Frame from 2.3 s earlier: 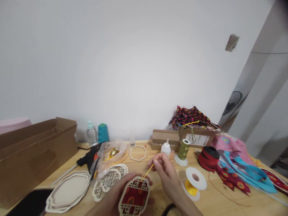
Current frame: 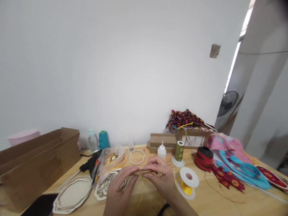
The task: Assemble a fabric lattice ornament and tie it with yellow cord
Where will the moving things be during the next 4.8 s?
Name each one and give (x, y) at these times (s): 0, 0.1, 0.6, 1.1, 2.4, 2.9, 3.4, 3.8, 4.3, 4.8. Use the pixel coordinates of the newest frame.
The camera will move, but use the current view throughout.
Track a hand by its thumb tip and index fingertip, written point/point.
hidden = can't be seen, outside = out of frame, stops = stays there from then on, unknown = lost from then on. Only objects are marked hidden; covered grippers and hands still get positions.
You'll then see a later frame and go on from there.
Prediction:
wooden lattice ornament with red fabric: (142, 172) (141, 173) (139, 175) (137, 181) (136, 178) (136, 178) (137, 181) (135, 179) (127, 172) (127, 171)
yellow cord: (142, 189) (145, 176) (142, 201) (128, 189) (131, 184) (131, 185) (137, 177) (136, 178) (134, 186) (140, 185)
left hand: (136, 177)/(138, 170) (137, 178)/(139, 170) (138, 178)/(138, 174) (136, 171)/(135, 166) (137, 173)/(134, 166) (137, 173)/(135, 168) (138, 171)/(135, 165) (135, 169)/(133, 164) (127, 166)/(126, 160) (124, 165)/(125, 158)
right hand: (143, 175)/(141, 170) (142, 177)/(140, 171) (141, 177)/(141, 169) (142, 172)/(140, 166) (143, 171)/(141, 166) (143, 171)/(141, 168) (142, 168)/(141, 166) (138, 182)/(138, 179) (138, 189)/(135, 192) (140, 193)/(137, 199)

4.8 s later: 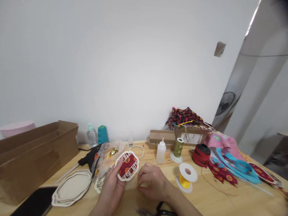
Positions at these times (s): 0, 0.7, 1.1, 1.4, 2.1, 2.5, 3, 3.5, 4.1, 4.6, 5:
wooden lattice ornament with red fabric: (127, 166) (136, 178) (139, 175) (139, 169) (141, 168) (141, 167) (131, 161) (135, 164) (144, 169) (145, 165) (148, 161)
yellow cord: (140, 179) (149, 179) (147, 162) (140, 189) (144, 178) (144, 186) (136, 175) (137, 196) (139, 198) (138, 194) (142, 176)
left hand: (124, 160)/(125, 153) (138, 167)/(135, 162) (139, 169)/(135, 161) (140, 166)/(137, 159) (145, 169)/(144, 166) (144, 168)/(144, 163) (138, 166)/(140, 159) (145, 173)/(141, 166) (149, 183)/(149, 172) (148, 180)/(147, 170) (147, 178)/(143, 179)
right hand: (140, 187)/(138, 192) (150, 177)/(147, 187) (145, 163)/(144, 160) (143, 163)/(140, 164) (147, 159)/(145, 153) (148, 161)/(144, 159) (134, 188)/(131, 190) (135, 196)/(130, 184) (148, 156)/(145, 158) (152, 153)/(148, 157) (155, 151)/(152, 154)

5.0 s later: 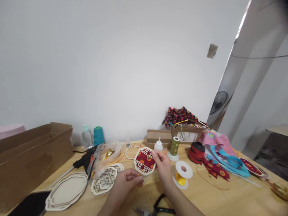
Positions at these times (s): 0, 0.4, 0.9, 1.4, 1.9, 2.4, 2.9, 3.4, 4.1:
wooden lattice ornament with red fabric: (145, 161) (146, 159) (147, 159) (149, 156) (147, 159) (141, 164) (136, 164) (138, 166) (139, 175)
yellow cord: (139, 175) (141, 173) (140, 174) (142, 171) (148, 175) (137, 181) (128, 187) (143, 188) (151, 184)
left hand: (144, 177)/(140, 179) (143, 172)/(137, 170) (143, 174)/(143, 180) (143, 177)/(141, 182) (136, 165)/(138, 155) (143, 170)/(140, 165) (138, 168)/(134, 162) (142, 173)/(134, 163) (135, 173)/(134, 163)
right hand: (152, 151)/(149, 153) (153, 150)/(150, 151) (153, 151)/(150, 150) (157, 148)/(153, 148) (152, 152)/(149, 151) (148, 155)/(144, 154) (147, 160)/(143, 157) (164, 162)/(157, 160) (204, 170)/(206, 174)

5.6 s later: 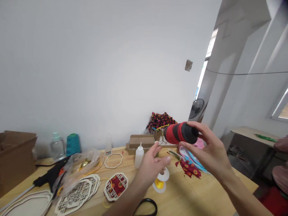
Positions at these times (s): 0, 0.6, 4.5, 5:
black cone of red thread: (181, 133) (184, 144) (169, 158) (169, 158)
left hand: (169, 155)/(160, 142) (149, 150)/(148, 155) (117, 187)/(116, 197) (117, 189)/(116, 200)
right hand: (183, 139)/(187, 124) (191, 147)/(190, 131) unknown

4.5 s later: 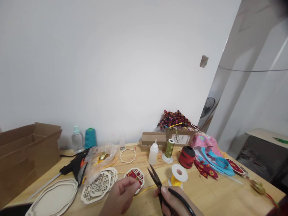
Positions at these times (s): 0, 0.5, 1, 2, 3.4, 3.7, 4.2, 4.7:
wooden lattice ornament with red fabric: (135, 178) (135, 178) (135, 178) (135, 178) (126, 183) (130, 172) (134, 163) (134, 166)
yellow cord: (148, 187) (148, 187) (148, 187) (148, 187) (164, 176) (134, 168) (133, 168) (126, 174)
black-handled scissors: hidden hidden (186, 198) (182, 184) stops
left hand: (139, 181)/(138, 190) (140, 183)/(138, 193) (132, 172)/(133, 178) (136, 192)/(135, 167) (127, 173)/(124, 165) (126, 170)/(120, 158) (130, 170)/(124, 157) (127, 166)/(131, 168)

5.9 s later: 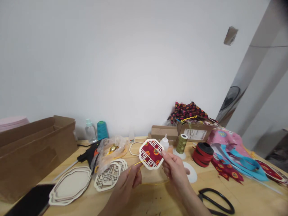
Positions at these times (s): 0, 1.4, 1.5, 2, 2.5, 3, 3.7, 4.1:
yellow cord: (137, 164) (143, 169) (143, 169) (141, 165) (141, 169) (141, 162) (133, 166) (134, 170)
left hand: (138, 164)/(139, 183) (143, 170)/(140, 185) (143, 170)/(141, 184) (142, 168)/(142, 174) (142, 169)/(142, 171) (142, 167)/(140, 171) (138, 164)/(136, 171) (142, 168)/(140, 173)
right hand: (163, 151)/(166, 163) (162, 151)/(167, 163) (162, 151)/(166, 162) (161, 153)/(159, 163) (160, 154)/(155, 161) (160, 153)/(156, 160) (161, 155)/(157, 161) (165, 152)/(160, 155)

